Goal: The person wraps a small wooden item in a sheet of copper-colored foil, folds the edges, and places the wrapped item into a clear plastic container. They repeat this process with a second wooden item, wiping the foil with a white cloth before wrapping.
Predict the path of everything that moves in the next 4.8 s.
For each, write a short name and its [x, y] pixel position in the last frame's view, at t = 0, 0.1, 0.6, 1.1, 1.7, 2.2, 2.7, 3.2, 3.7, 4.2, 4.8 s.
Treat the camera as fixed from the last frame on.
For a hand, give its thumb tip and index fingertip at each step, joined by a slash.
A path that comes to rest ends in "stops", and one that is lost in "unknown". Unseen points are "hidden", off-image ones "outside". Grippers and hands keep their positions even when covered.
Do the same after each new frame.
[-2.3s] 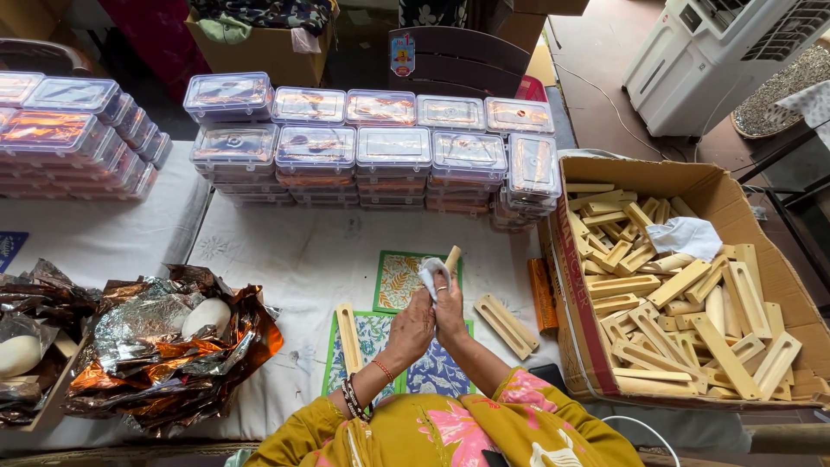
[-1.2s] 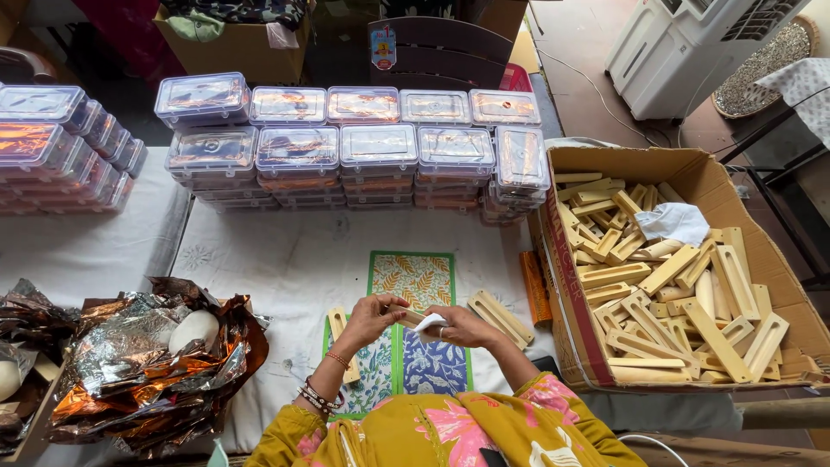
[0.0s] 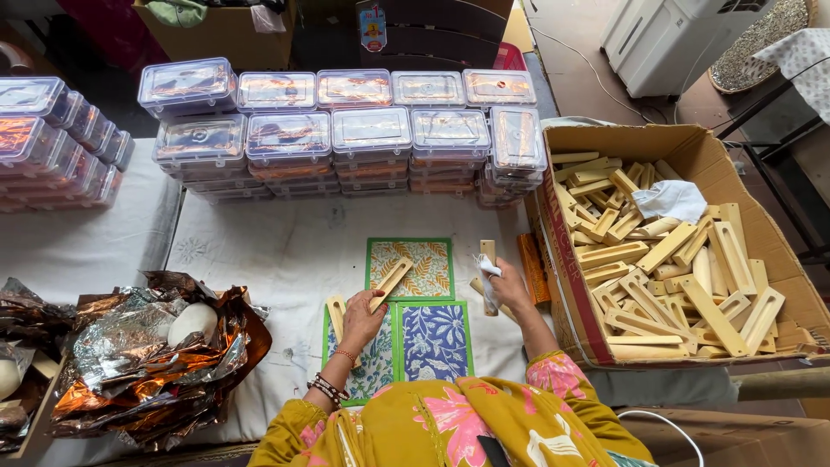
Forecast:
slotted wooden piece: [390, 282] [389, 284] [385, 285] [385, 285] [385, 285] [385, 285] [385, 285] [395, 277] [427, 300] [429, 314] [429, 323]
slotted wooden piece: [489, 275] [494, 280] [433, 328] [410, 302] [379, 268] stops
slotted wooden piece: [340, 324] [340, 324] [340, 324] [340, 324] [340, 324] [339, 332] [429, 297] [500, 291] [507, 302] stops
small white wiping cloth: [486, 270] [492, 272] [437, 308] [410, 304] [457, 300] [449, 310] [448, 314] [509, 300] [450, 297] [455, 285] [431, 313]
left hand: [388, 305]/[383, 293] [381, 309]/[375, 296] [417, 304]/[421, 296] [404, 287]/[405, 287] [374, 297]/[356, 274] [343, 319]/[315, 293] [408, 303]/[399, 280] [395, 305]/[394, 274] [415, 303]/[423, 301] [419, 311]/[429, 308] [408, 311]/[406, 291]
right hand: [491, 278]/[484, 270] [496, 282]/[492, 274] [441, 318]/[424, 309] [402, 311]/[408, 274] [460, 304]/[457, 287] [442, 315]/[443, 302] [441, 324]/[443, 306] [503, 306]/[514, 290] [437, 295]/[447, 275] [455, 277]/[450, 272] [430, 314]/[418, 305]

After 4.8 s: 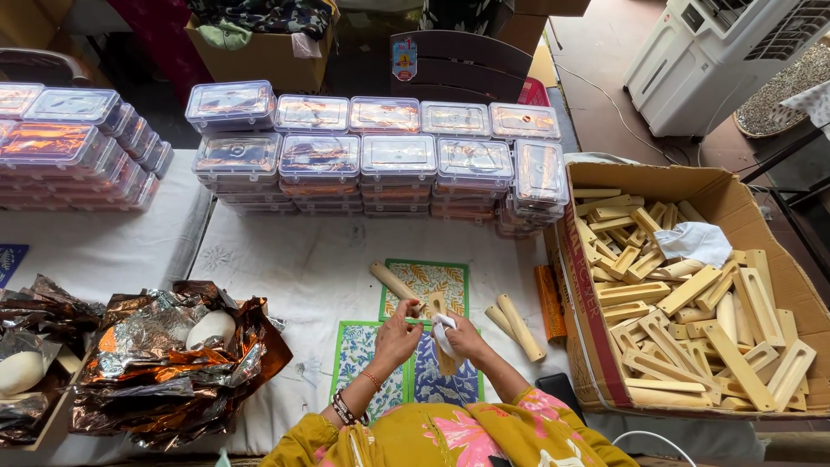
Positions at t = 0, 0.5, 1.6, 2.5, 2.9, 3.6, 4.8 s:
slotted wooden piece: [442, 340] [399, 313] [388, 332] [397, 333] [403, 313] [374, 338] [422, 316]
slotted wooden piece: [396, 285] [396, 285] [415, 301] [421, 307] [414, 311] [386, 327] [432, 314]
small white wiping cloth: [444, 331] [442, 322] [434, 318] [434, 330] [427, 347] [502, 303] [505, 301]
left hand: [421, 327]/[421, 307] [382, 303]/[377, 297] [399, 349]/[389, 332] [401, 345]/[394, 333] [413, 328]/[406, 322] [392, 344]/[382, 335] [439, 319]/[429, 312]
right hand: [442, 332]/[432, 322] [435, 323]/[430, 320] [432, 328]/[439, 310] [431, 337]/[438, 314] [420, 346]/[422, 326] [506, 309]/[527, 283] [428, 340]/[429, 322]

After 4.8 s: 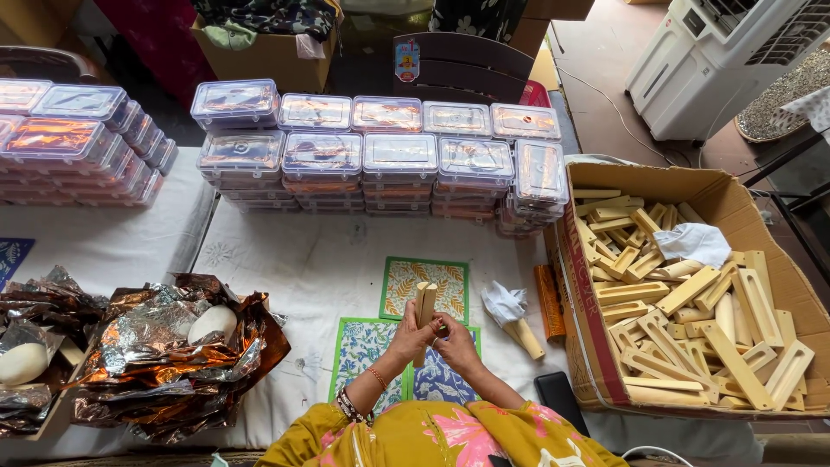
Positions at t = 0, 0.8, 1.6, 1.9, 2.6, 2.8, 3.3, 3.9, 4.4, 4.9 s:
slotted wooden piece: [420, 311] [409, 321] [421, 338] [420, 337] [418, 339] [418, 338] [413, 337] stops
slotted wooden piece: [429, 307] [414, 317] [421, 334] [420, 341] [418, 334] [419, 333] [414, 331] stops
copper and silver foil sheet: hidden hidden hidden hidden [150, 334] [150, 334] [148, 329] [153, 324] [153, 325] [126, 294]
left hand: [437, 315]/[427, 308] [422, 330]/[415, 314] [409, 342]/[409, 332] [409, 346]/[408, 330] [374, 322]/[370, 307] [297, 304]/[290, 291] [218, 360]/[211, 356] [191, 353]/[191, 360] [170, 352]/[172, 350] [170, 308]/[176, 305]
right hand: [426, 336]/[427, 318] [433, 329]/[441, 304] [431, 342]/[434, 329] stops

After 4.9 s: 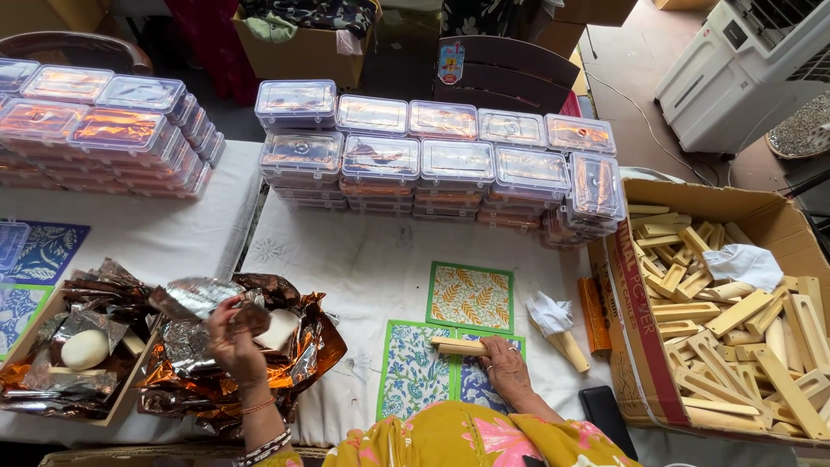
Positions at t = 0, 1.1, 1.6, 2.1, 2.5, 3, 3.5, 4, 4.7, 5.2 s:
slotted wooden piece: [460, 348] [461, 349] [459, 350] [485, 326] [457, 306] [456, 316] [461, 314] [503, 315] [487, 284] [513, 309]
slotted wooden piece: [462, 342] [461, 342] [459, 345] [487, 323] [461, 303] [459, 311] [464, 310] [473, 294] [488, 268] [520, 302]
copper and silver foil sheet: [207, 301] [366, 303] [425, 269] [400, 292] [442, 292] [445, 302] [449, 297] [466, 295] stops
left hand: [240, 313]/[245, 311] [405, 333]/[408, 322] [448, 316]/[451, 317] [433, 320]/[439, 314] [464, 353]/[467, 354] [442, 367]/[449, 365] [427, 357]/[447, 339] [456, 358]/[470, 329] [471, 381]/[482, 351] [468, 382]/[480, 352]
right hand: [482, 360]/[483, 340] [485, 359]/[485, 339] [484, 361]/[482, 340] [498, 349]/[503, 333] [474, 327]/[477, 311] [471, 330]/[476, 316] [475, 332]/[481, 316] [506, 327]/[515, 316] [488, 299]/[484, 290] [491, 316]/[509, 305]

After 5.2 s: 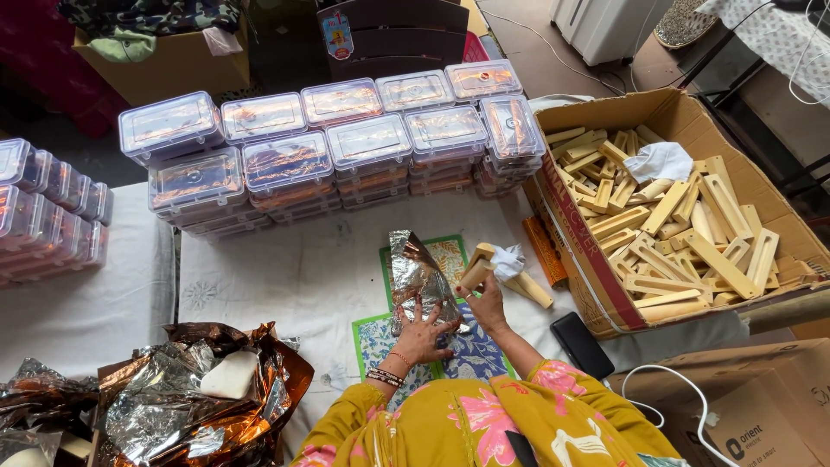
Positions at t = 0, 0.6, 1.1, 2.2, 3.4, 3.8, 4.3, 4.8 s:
slotted wooden piece: [475, 274] [480, 283] [428, 291] [436, 309] hidden hidden hidden hidden
slotted wooden piece: [480, 265] [485, 282] [431, 287] [436, 305] hidden hidden hidden hidden
left hand: [453, 355]/[457, 323] [452, 357]/[458, 324] [448, 357]/[451, 323] [423, 320]/[422, 311] [425, 314]/[424, 297] [423, 309]/[425, 295] [415, 299]/[413, 289] [409, 294]/[410, 280]
right hand: [456, 287]/[470, 270] [465, 299]/[479, 290] [442, 311]/[442, 292] [449, 319]/[445, 301] [458, 292]/[457, 290] [448, 295]/[448, 287] [445, 293]/[440, 283] [439, 298]/[438, 279]

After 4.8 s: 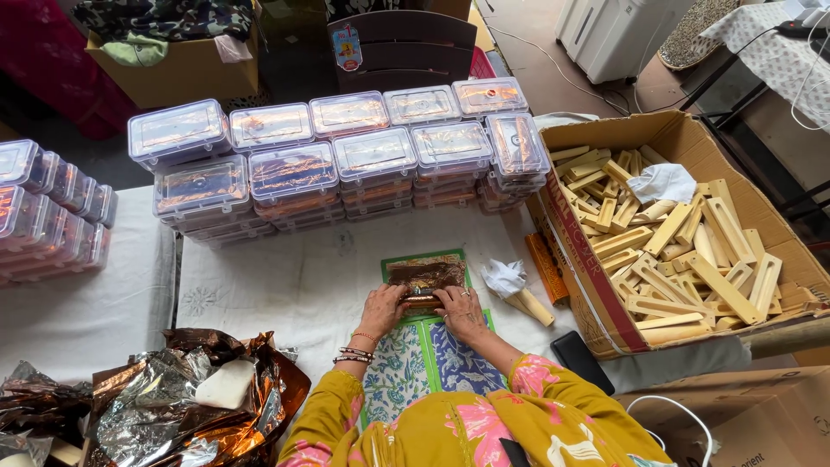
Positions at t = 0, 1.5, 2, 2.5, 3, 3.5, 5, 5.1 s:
copper and silver foil sheet: [424, 284] [427, 294] [425, 296] [425, 301] [424, 306] [427, 290] [422, 307] [426, 305]
left hand: [407, 304]/[408, 291] [407, 312]/[407, 298] [405, 309]/[405, 292] [401, 315]/[405, 294] [402, 312]/[402, 290] [410, 303]/[411, 278] [385, 272]/[377, 269] [371, 271]/[363, 268]
right hand: [437, 309]/[436, 290] [446, 309]/[448, 299] [445, 311]/[444, 292] [447, 303]/[448, 291] [451, 313]/[449, 293] [461, 290]/[445, 298] [445, 329]/[437, 303] [457, 326]/[448, 302]

